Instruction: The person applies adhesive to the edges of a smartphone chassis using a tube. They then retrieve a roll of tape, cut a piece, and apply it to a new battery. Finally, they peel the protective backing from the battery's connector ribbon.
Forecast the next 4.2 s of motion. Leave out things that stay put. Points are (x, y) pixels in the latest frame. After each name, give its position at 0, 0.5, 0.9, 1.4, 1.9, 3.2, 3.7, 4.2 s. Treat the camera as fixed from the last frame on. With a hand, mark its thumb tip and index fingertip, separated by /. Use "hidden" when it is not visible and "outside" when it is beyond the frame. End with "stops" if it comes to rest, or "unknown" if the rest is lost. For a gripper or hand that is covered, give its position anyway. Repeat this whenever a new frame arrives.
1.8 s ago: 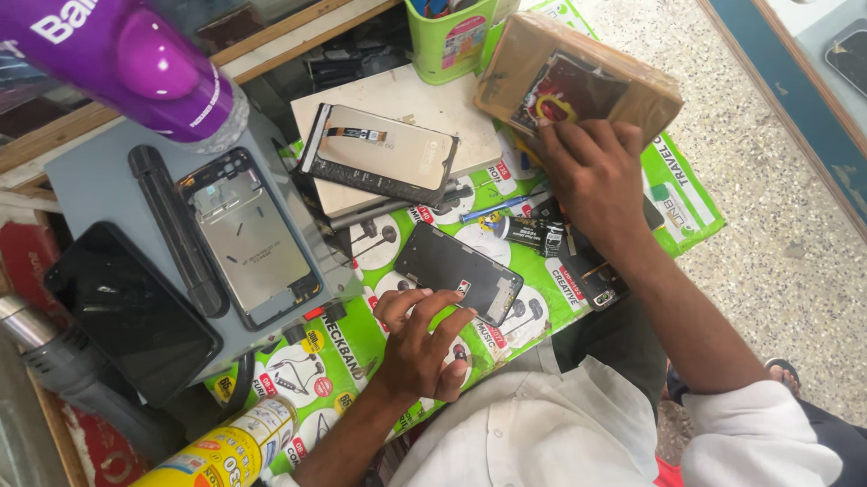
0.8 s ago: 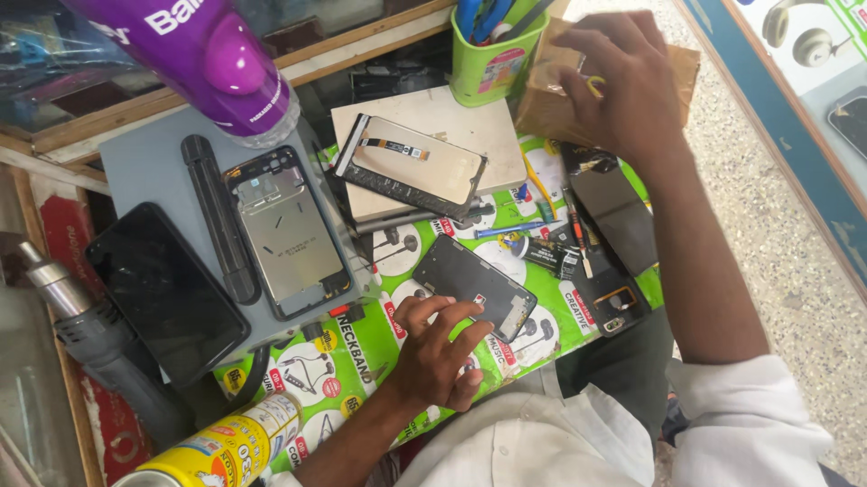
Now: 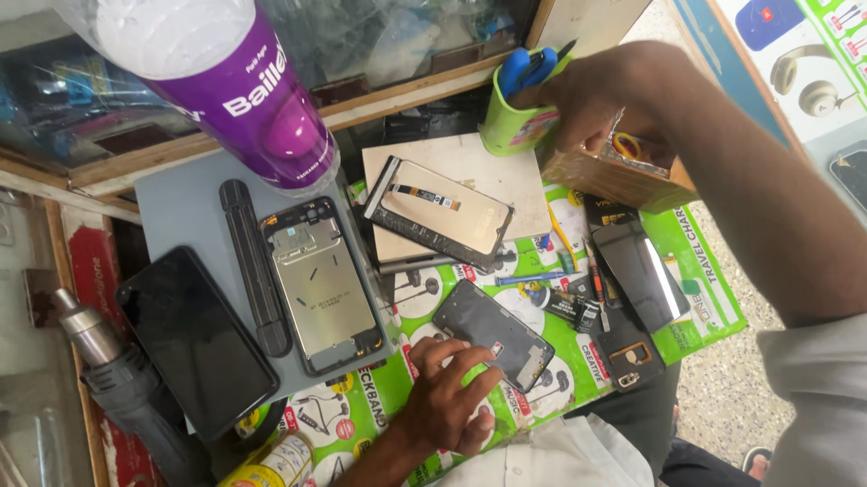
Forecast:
blue-handled cutting pliers: (526, 70) (526, 70) (526, 70) (526, 70) (617, 105) (589, 229) stops
black cleaning brush: hidden (547, 79) (643, 99) (592, 219) (628, 238) stops
red solder wire spool: hidden hidden hidden hidden hidden (525, 92) (537, 86) (531, 180)
right hand: (573, 162)/(523, 121) (571, 98)/(548, 81) (652, 119)/(643, 101) (604, 193)/(614, 160) (690, 119)/(692, 104) (530, 133)/(526, 102) (552, 103)/(543, 72) (548, 163)/(518, 128)

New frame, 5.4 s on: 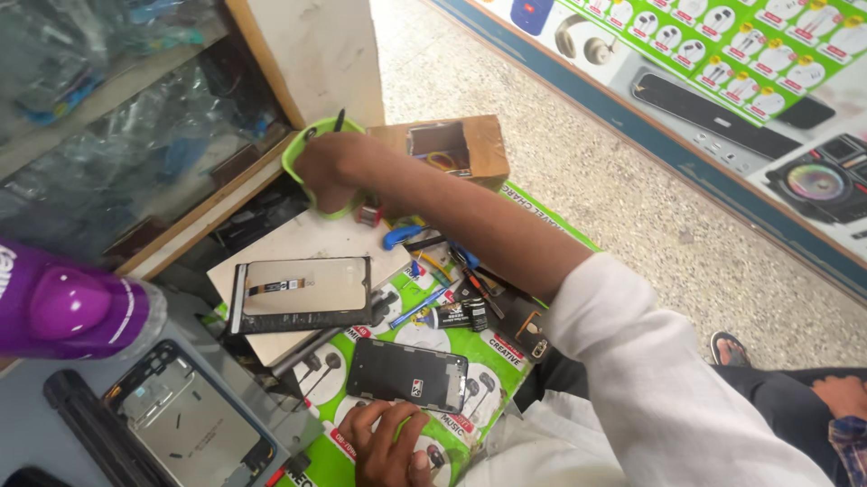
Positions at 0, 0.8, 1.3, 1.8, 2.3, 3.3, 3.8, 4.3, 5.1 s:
left hand: (420, 446)/(422, 418) (434, 435)/(427, 407) (436, 434)/(428, 403) (427, 441)/(424, 410) (422, 443)/(419, 415) (427, 435)/(420, 407) stops
right hand: (332, 195)/(335, 190) (335, 127)/(333, 107) (380, 167)/(320, 130) (359, 193)/(357, 176) (339, 198)/(347, 199) (353, 165)/(321, 167) (362, 183)/(320, 162) (370, 198)/(355, 165) (342, 198)/(344, 170)

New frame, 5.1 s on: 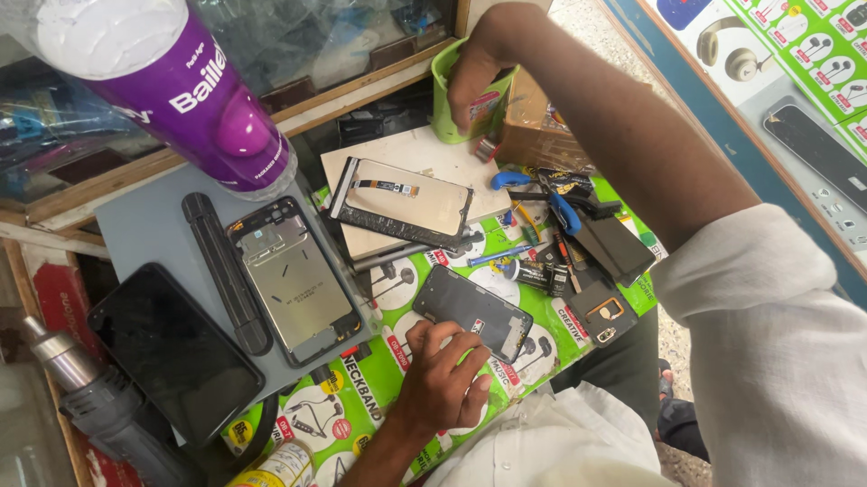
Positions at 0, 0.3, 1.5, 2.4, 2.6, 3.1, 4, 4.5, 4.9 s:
blue-handled cutting pliers: (542, 195) (542, 195) (559, 190) (470, 311) (521, 245) (482, 74) stops
thin shiny tape roll: hidden hidden hidden hidden hidden hidden (787, 147) (803, 166) (659, 187)
left hand: (484, 377)/(484, 354) (485, 376)/(484, 354) (490, 380)/(491, 361) (469, 329)/(474, 315) (468, 321)/(478, 317) (487, 345)/(491, 350) (492, 354)/(493, 361) (498, 377)/(481, 386) (501, 382)/(475, 393)
right hand: (469, 135)/(470, 111) (479, 133)/(471, 113) (600, 208)/(606, 195) (484, 356)/(488, 331) (527, 269)/(532, 253) (495, 59)/(520, 34) (776, 160)/(779, 152) (787, 166)/(782, 175) (662, 192)/(660, 198)

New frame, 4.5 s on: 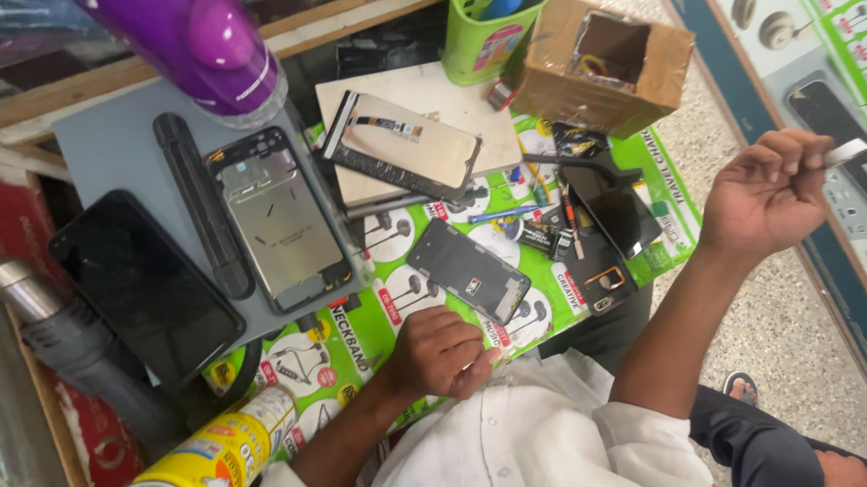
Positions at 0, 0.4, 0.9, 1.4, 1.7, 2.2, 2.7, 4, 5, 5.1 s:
thin shiny tape roll: (844, 153) (684, 161) (624, 176) (614, 176) stops
phone display panel with ribbon cable: (409, 141) (409, 141) (409, 141) (411, 142) (412, 143) (423, 140) (471, 172) (445, 286) (427, 340) (418, 339)
left hand: (490, 347)/(471, 355) (493, 353)/(464, 362) (491, 356)/(463, 364) (490, 360)/(460, 370) (492, 362)/(460, 370) (487, 362)/(459, 368) (465, 319)/(459, 307) (447, 310)/(451, 282) (447, 332)/(457, 331) (451, 347)/(463, 322)
right hand: (826, 151)/(820, 160) (686, 167)/(683, 174) (626, 177)/(633, 176) (451, 201)/(479, 121) (454, 200)/(486, 130) (460, 204)/(468, 152) (530, 192)/(533, 180) (556, 294)/(558, 282) (559, 291)/(560, 278) (561, 289)/(560, 274)

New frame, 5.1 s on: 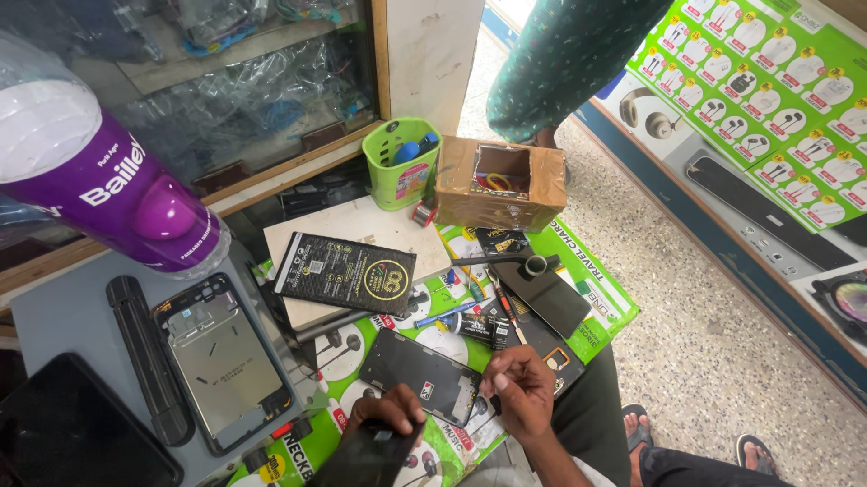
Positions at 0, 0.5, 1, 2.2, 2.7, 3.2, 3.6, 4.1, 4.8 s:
phone display panel with ribbon cable: (371, 456) (419, 345) (380, 261) (357, 272) stops
white tape roll: hidden hidden hidden hidden hidden hidden (449, 363) (425, 384) (419, 369)
left hand: (394, 459)/(407, 430) (414, 407)/(418, 398) (390, 402)/(420, 387) (445, 422)/(439, 429) (455, 423)/(447, 431) (432, 405)/(429, 410) (426, 389)/(408, 356) (409, 386)/(410, 366) (416, 373)/(402, 356)
right hand: (501, 378)/(498, 364) (454, 303)/(448, 271) (417, 258)/(431, 225) (839, 259)/(831, 259) (837, 270)/(834, 271) (767, 288)/(766, 288) (458, 367)/(459, 357) (439, 395)/(437, 380) (437, 369)/(436, 352)

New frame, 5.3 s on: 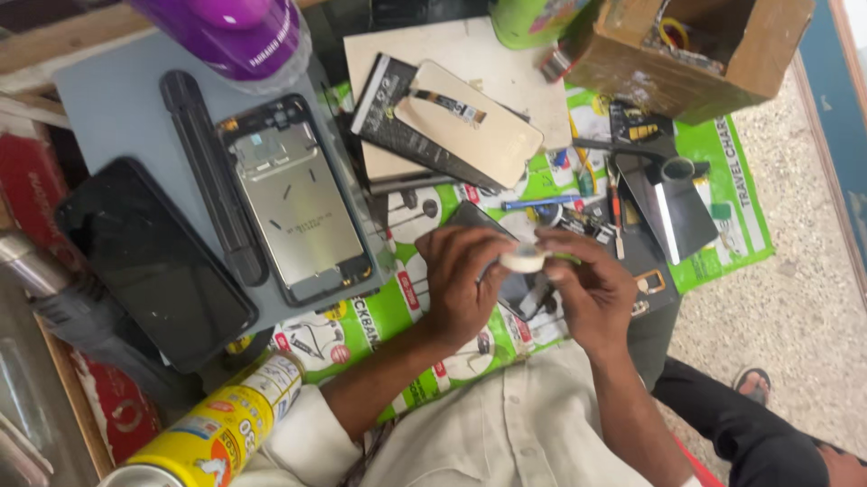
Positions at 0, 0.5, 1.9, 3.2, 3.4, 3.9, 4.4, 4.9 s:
white tape roll: (524, 258) (530, 254) (515, 260) (489, 263) (488, 262) (490, 259) (494, 263) (521, 248)
left hand: (513, 262)/(509, 244) (521, 265)/(516, 247) (499, 253)/(517, 232) (474, 246)/(496, 246) (473, 245)/(495, 245) (475, 243)/(496, 241) (479, 246)/(498, 242) (529, 272)/(518, 250)
right hand: (548, 266)/(550, 249) (542, 269)/(549, 236) (528, 268)/(531, 262) (500, 276)/(507, 268) (499, 273)/(505, 270) (501, 274)/(510, 265) (511, 275)/(514, 263) (548, 247)/(551, 241)

